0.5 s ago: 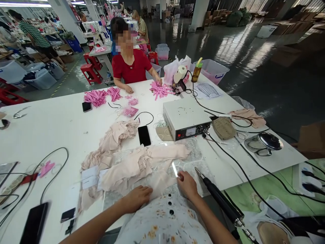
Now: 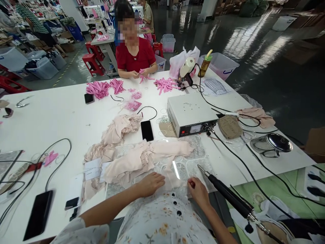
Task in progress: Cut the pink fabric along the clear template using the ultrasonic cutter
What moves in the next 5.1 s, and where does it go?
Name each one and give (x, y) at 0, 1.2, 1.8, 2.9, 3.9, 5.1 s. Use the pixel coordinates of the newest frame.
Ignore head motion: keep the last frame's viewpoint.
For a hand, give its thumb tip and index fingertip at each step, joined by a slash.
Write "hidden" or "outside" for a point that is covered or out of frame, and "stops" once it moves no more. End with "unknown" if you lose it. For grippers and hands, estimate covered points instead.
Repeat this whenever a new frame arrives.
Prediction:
black handheld ultrasonic cutter: (230, 196) (230, 196) (230, 196) (234, 191) (229, 186) (218, 186)
pale pink fabric piece: (169, 182) (174, 189) stops
left hand: (160, 185)/(164, 185) (173, 186)/(182, 186) (172, 183)/(182, 186) (172, 185)/(181, 187) (172, 188)/(180, 190) (173, 187)/(181, 190)
right hand: (186, 181)/(188, 182) (192, 184)/(193, 182) (192, 181)/(193, 179) (216, 184)/(219, 180) (224, 181)/(224, 180) (213, 184)/(214, 184)

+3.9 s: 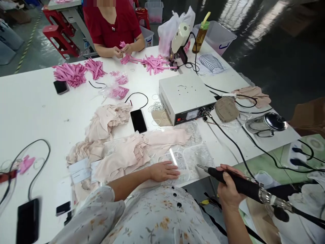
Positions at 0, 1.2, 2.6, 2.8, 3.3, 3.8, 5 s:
black handheld ultrasonic cutter: (236, 182) (224, 184) (229, 194) (228, 192) (226, 191) (225, 191) (224, 189)
right hand: (223, 170)/(223, 168) (212, 174)/(213, 173) (216, 181)/(218, 180) (215, 181)/(217, 179) (214, 180)/(214, 180) (214, 180)/(214, 178) (213, 178)/(214, 176)

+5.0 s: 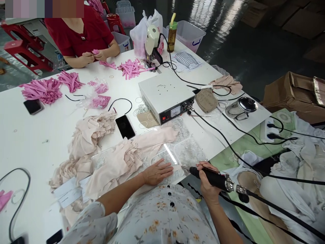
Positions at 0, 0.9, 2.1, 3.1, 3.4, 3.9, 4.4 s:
black handheld ultrasonic cutter: (211, 178) (206, 176) (208, 181) (204, 181) (204, 181) (210, 183) (211, 177)
pale pink fabric piece: (166, 180) (166, 180) (166, 180) (166, 180) (166, 180) (166, 180) (149, 187)
right hand: (202, 169)/(203, 167) (196, 170)/(196, 166) (197, 173)/(199, 169) (194, 173)/(196, 171) (193, 173)/(194, 171) (200, 174)/(201, 172) (202, 168)/(201, 164)

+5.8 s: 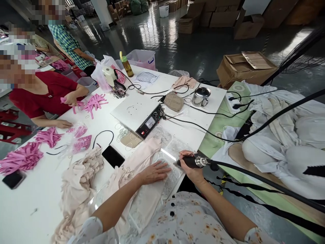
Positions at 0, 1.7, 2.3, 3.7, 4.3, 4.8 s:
black handheld ultrasonic cutter: (190, 161) (191, 162) (191, 171) (187, 173) (185, 175) (186, 176)
pale pink fabric piece: (151, 192) (151, 193) (149, 199) stops
right hand: (182, 158)/(181, 154) (181, 158)/(182, 157) (180, 167)/(181, 165) (177, 170)/(179, 167) (175, 173)/(177, 169) (175, 173)/(178, 171)

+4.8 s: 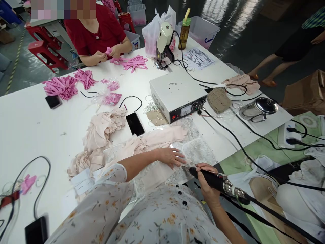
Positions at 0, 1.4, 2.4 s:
black handheld ultrasonic cutter: (211, 180) (207, 181) (204, 183)
right hand: (199, 170)/(202, 170) (195, 173)/(199, 171) (193, 175)/(195, 174)

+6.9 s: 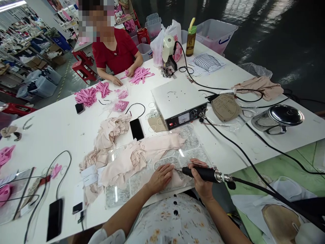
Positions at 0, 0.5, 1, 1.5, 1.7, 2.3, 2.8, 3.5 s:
black handheld ultrasonic cutter: hidden (203, 174) (203, 175) (204, 175) (202, 174) (198, 173) stops

